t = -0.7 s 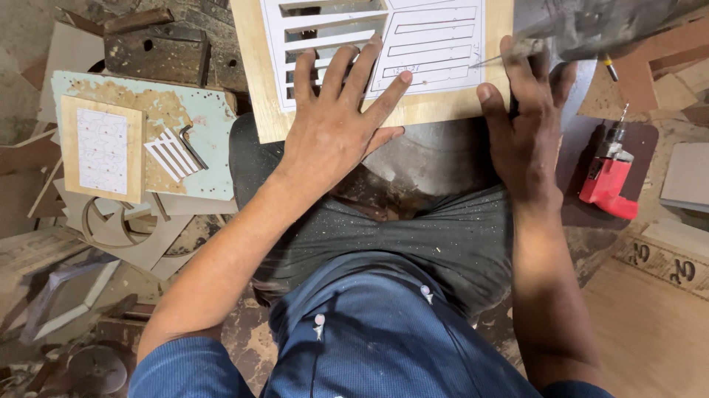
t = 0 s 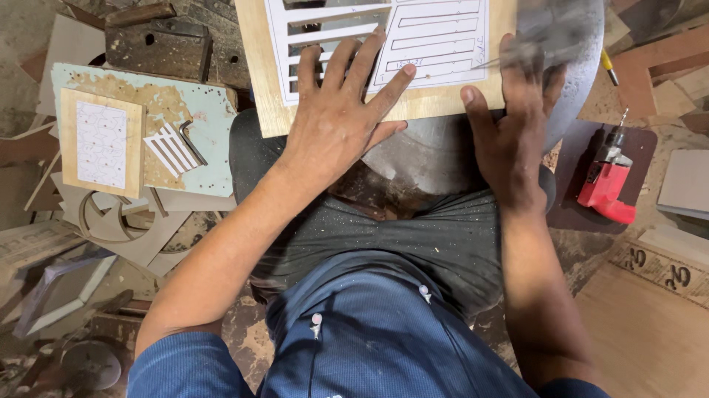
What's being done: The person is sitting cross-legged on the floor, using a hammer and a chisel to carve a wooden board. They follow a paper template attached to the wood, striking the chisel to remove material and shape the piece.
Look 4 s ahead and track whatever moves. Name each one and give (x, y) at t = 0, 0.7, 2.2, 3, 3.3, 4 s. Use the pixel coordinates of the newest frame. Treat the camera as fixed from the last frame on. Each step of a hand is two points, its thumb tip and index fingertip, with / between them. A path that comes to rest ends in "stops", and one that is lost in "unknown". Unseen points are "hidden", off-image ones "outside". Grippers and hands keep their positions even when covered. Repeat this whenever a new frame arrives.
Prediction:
large wooden board with slotted paper template: (384, 22) (390, 97) (401, 112) (402, 102) (404, 99) (396, 111)
left hand: (403, 130)/(412, 65) (301, 126)/(283, 77) (326, 150)/(336, 133) (325, 143)/(335, 126) (326, 142)/(332, 121) (452, 120)/(456, 39)
right hand: (468, 92)/(501, 50) (500, 77)/(505, 44) (498, 46)/(505, 16) (502, 40)/(519, 12) (525, 28)/outside (501, 39)/(521, 7)

